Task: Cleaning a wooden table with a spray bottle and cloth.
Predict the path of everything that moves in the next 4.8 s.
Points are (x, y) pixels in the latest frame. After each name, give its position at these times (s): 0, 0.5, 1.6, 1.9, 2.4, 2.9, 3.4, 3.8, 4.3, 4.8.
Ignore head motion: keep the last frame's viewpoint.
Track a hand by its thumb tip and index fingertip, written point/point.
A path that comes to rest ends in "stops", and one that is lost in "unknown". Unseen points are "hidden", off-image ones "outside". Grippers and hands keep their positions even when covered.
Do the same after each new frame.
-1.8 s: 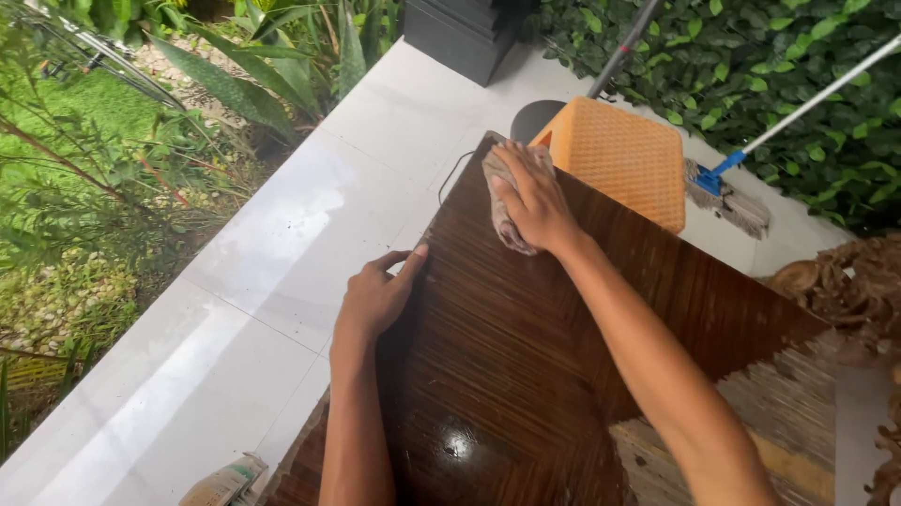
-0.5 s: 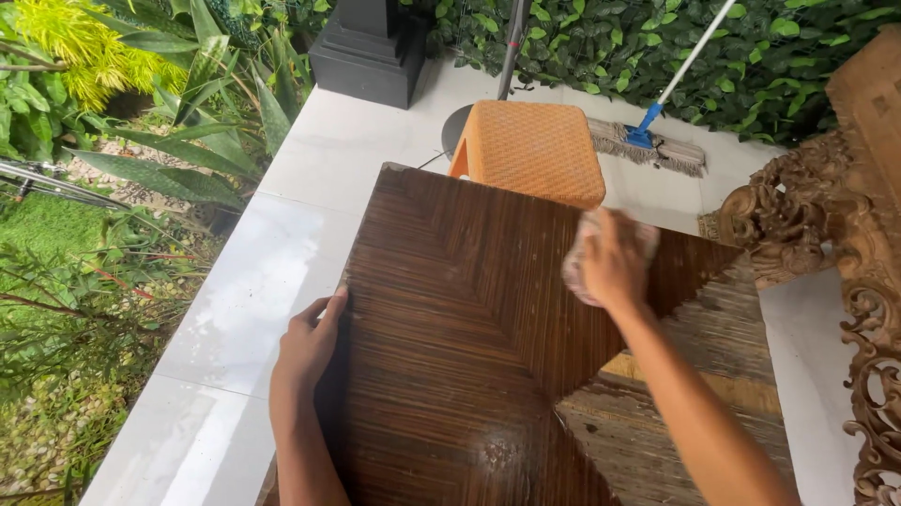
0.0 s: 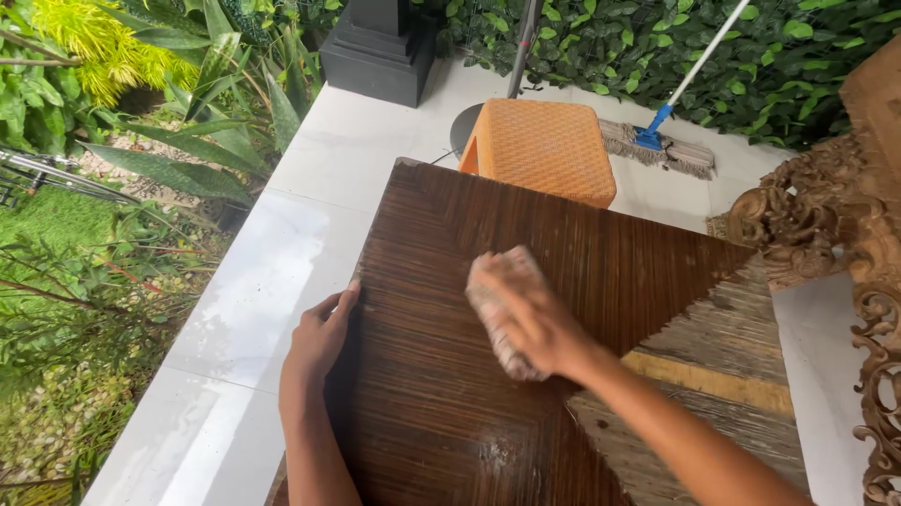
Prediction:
pinkish-beige cloth: (507, 312) (456, 349) (530, 316) (521, 315) (518, 312) (659, 427) outside outside outside outside
left hand: (355, 283)/(346, 296) (350, 285)/(343, 296) (354, 284)/(349, 295) (352, 286)/(349, 296) (350, 284)/(346, 294) (353, 282)/(336, 291) (390, 333)/(358, 308) (498, 469)/(457, 402) outside outside
right hand: (494, 304)/(483, 265) (442, 351)/(422, 317) (583, 222)/(566, 212) (474, 320)/(460, 277) (472, 314)/(488, 256) (688, 363)/(646, 363) outside outside outside outside/(516, 498)

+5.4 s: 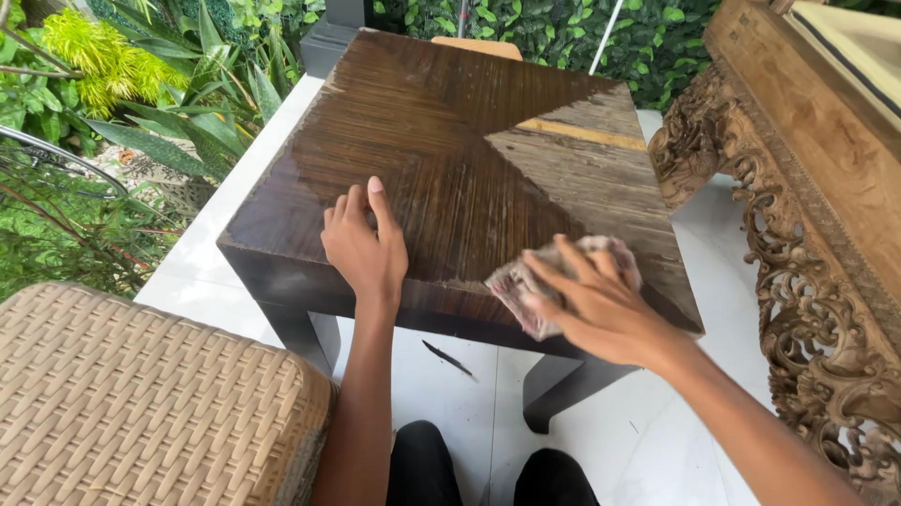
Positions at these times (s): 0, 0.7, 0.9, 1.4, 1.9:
pinkish-beige cloth: (563, 282) (454, 230) (406, 211) (452, 168) (585, 277)
left hand: (375, 181)/(379, 208) (325, 233)/(349, 214) (328, 238)/(340, 217) (339, 221)/(350, 214) (410, 201)/(401, 208)
right hand: (530, 298)/(527, 251) (423, 249)/(415, 186) (361, 224)/(358, 169) (412, 171)/(422, 128) (549, 284)/(560, 233)

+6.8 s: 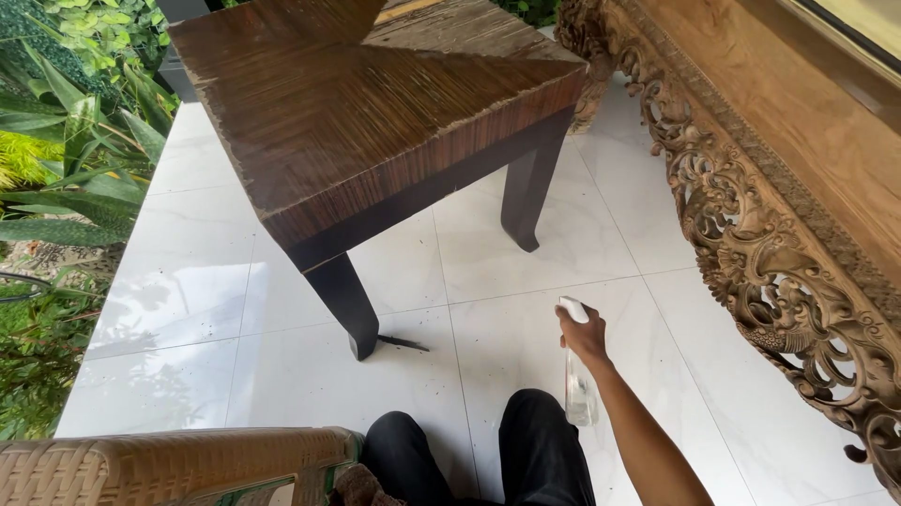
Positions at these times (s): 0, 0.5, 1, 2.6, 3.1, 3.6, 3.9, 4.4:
pinkish-beige cloth: hidden hidden hidden (428, 478) (575, 483) (556, 343) (473, 258) (327, 247)
clear spray bottle with white and red trigger: (577, 365) (559, 247) (480, 259) hidden hidden hidden hidden hidden
right hand: (558, 303)/(564, 305) (543, 194)/(574, 153) (463, 205)/(461, 192) unknown

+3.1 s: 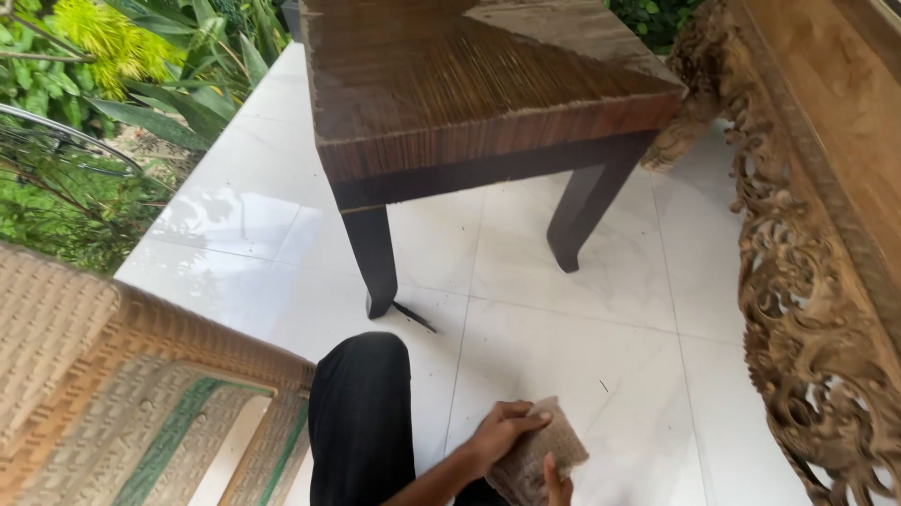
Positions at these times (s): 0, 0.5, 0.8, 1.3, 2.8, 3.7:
pinkish-beige cloth: (539, 450) (561, 308) (508, 205) (381, 159) (465, 158) (495, 135)
left hand: (544, 409)/(548, 420) (360, 66)/(362, 79) (395, 61)/(382, 21) (368, 59)/(380, 42) (350, 61)/(358, 47) (282, 43)/(276, 27)
right hand: (556, 449)/(552, 439) (582, 313)/(570, 295) (502, 213)/(535, 201) (364, 169)/(388, 151) (468, 155)/(471, 151) (504, 127)/(518, 122)

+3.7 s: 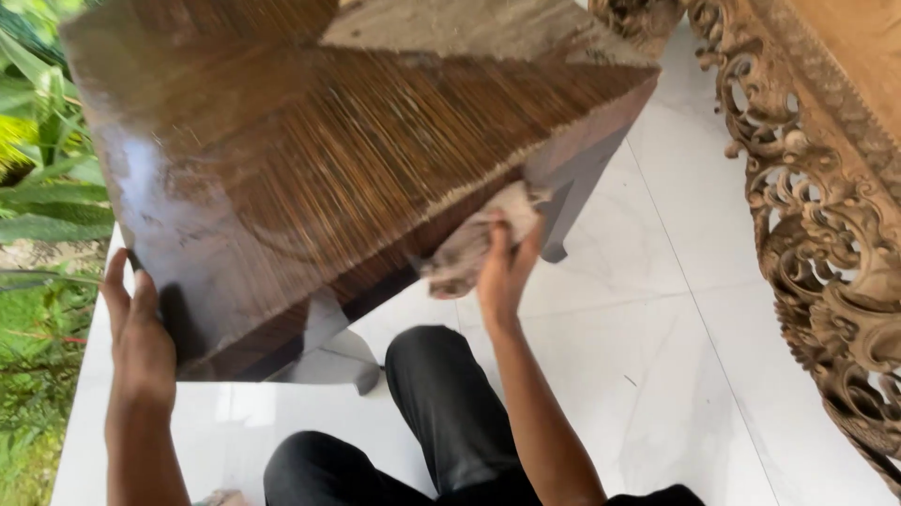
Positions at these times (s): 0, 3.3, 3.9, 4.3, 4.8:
pinkish-beige cloth: (479, 240) (600, 183) (575, 206) (531, 241) (473, 268)
right hand: (487, 228)/(499, 208) (634, 148)/(646, 130) (593, 186)/(603, 172) (552, 208)/(566, 195) (498, 228)/(511, 213)

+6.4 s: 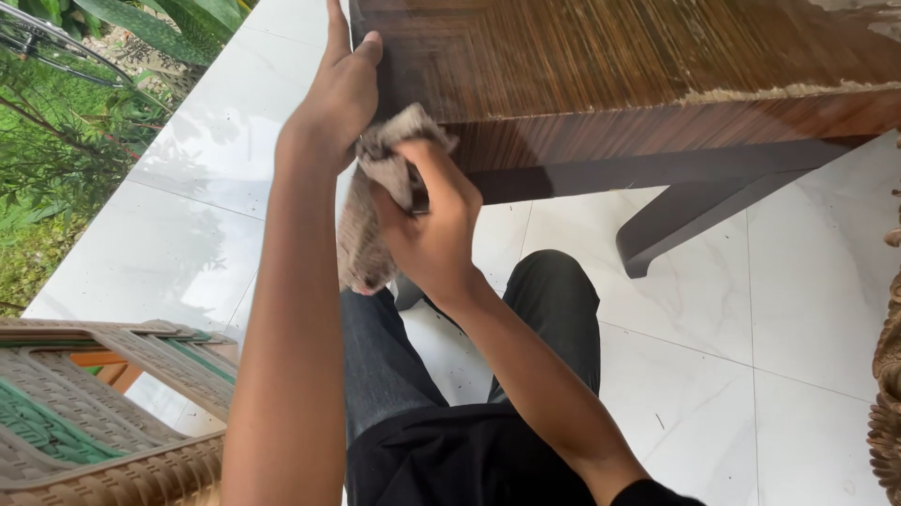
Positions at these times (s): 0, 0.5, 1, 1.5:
pinkish-beige cloth: (386, 194) (389, 204) (600, 205) (637, 186)
left hand: (371, 41)/outside (372, 42)/outside (349, 43)/outside (352, 42)/outside
right hand: (388, 184)/(401, 157) (383, 199)/(396, 165) (618, 179)/(634, 173) (635, 166)/(670, 145)

